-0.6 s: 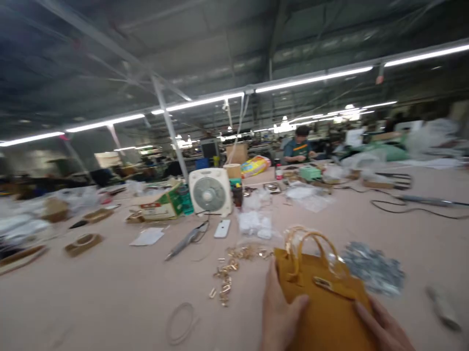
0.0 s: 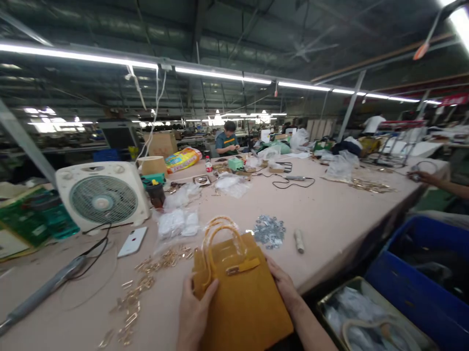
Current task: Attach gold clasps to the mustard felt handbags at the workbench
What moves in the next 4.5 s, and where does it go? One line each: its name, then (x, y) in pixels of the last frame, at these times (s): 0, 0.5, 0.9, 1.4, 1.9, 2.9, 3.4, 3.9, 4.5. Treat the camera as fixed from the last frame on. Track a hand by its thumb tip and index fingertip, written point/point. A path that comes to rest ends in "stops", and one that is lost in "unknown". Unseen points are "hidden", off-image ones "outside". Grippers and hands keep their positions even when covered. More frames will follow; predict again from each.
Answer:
mustard felt handbag: (242, 297) (236, 283) (225, 266) (228, 279) (221, 291) (239, 314) (225, 317) (228, 315) (229, 321)
mustard felt handbag: hidden (252, 242) (262, 223) (239, 211) stops
small gold clasp: hidden hidden hidden hidden hidden hidden hidden (158, 308) (212, 283)
left hand: (216, 280)/(202, 274) (205, 269)/(201, 264) (193, 263)/(191, 261) (201, 262)/(199, 259) (203, 268)/(198, 263) (168, 316)/(162, 298) (111, 330)/(111, 332) (172, 290)/(167, 287) (206, 278)/(206, 277)
right hand: (268, 263)/(258, 253) (261, 271)/(253, 258) (278, 218)/(275, 214) (254, 191)/(257, 188) (221, 271)/(222, 248) (252, 261)/(253, 267) (240, 269)/(239, 266) (245, 266)/(243, 261) (218, 281)/(216, 276)

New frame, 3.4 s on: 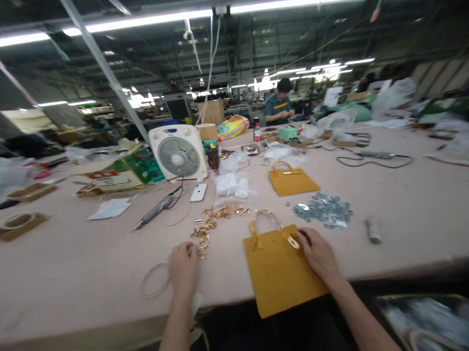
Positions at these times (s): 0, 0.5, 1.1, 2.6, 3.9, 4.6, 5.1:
mustard felt handbag: (282, 269) (285, 268) (292, 274) (286, 274) (294, 261) (291, 259) (286, 257)
small gold clasp: hidden (230, 242) (274, 239) hidden (263, 238) (261, 238) (254, 245)
left hand: (198, 245)/(197, 245) (240, 233)/(234, 230) (270, 233)/(267, 232) (268, 245)/(264, 233) (250, 231)/(257, 230) (250, 233)/(256, 230) (245, 238)/(253, 233)
right hand: (301, 235)/(298, 232) (307, 235)/(304, 229) (282, 239)/(278, 235) (296, 234)/(295, 235) (266, 241)/(266, 238) (260, 241)/(262, 240) (252, 247)/(254, 245)

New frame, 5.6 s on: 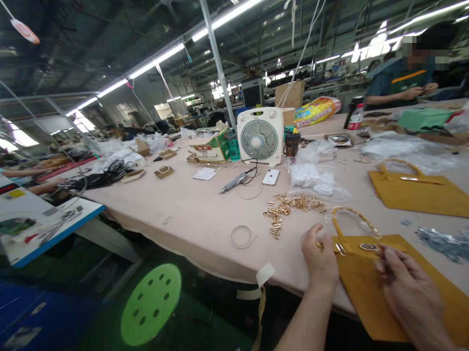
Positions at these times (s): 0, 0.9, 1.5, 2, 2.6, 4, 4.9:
mustard felt handbag: (388, 288) (398, 287) (409, 290) (413, 286) (420, 291) (404, 287) (404, 286)
small gold clasp: hidden hidden hidden (331, 216) (392, 244) hidden hidden
left hand: (323, 233)/(320, 224) (273, 215)/(272, 211) (268, 208)/(262, 205) (339, 221)/(323, 211) (391, 249)/(384, 236) (426, 244)/(417, 245) (401, 233)/(400, 221)

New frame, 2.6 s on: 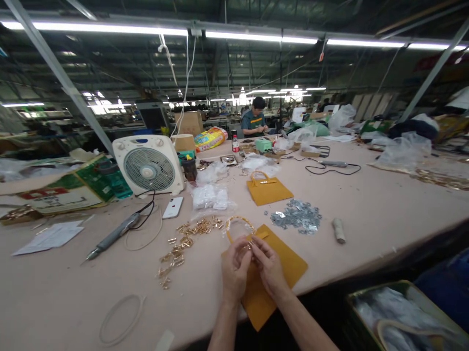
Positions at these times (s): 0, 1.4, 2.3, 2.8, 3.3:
left hand: (247, 251)/(245, 241) (267, 232)/(265, 235) (255, 231)/(254, 223) (269, 238)/(249, 230) (266, 237)/(252, 233)
right hand: (253, 247)/(252, 240) (279, 242)/(278, 243) (268, 227)/(268, 229) (267, 230)/(266, 231) (267, 232)/(264, 233)

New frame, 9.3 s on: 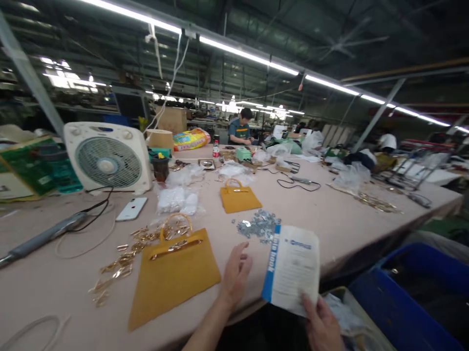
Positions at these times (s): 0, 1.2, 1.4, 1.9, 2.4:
blue and white notebook: hidden (227, 264) (230, 264) (239, 271) (241, 266)
left hand: (250, 259)/(249, 245) (235, 299)/(236, 287) (254, 315)/(269, 301) (247, 309)/(240, 272) (226, 282)/(211, 257)

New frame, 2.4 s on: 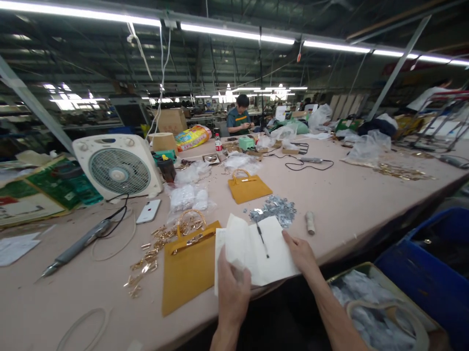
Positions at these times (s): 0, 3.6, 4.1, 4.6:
black pen: (262, 240) (309, 310) (258, 286) (260, 291)
left hand: (242, 269)/(224, 247) (220, 259)/(216, 259) (220, 259)/(221, 266) (240, 300)/(247, 297)
right hand: (282, 233)/(289, 251) (296, 308)/(290, 288) (254, 296)/(247, 269) (254, 295)/(249, 270)

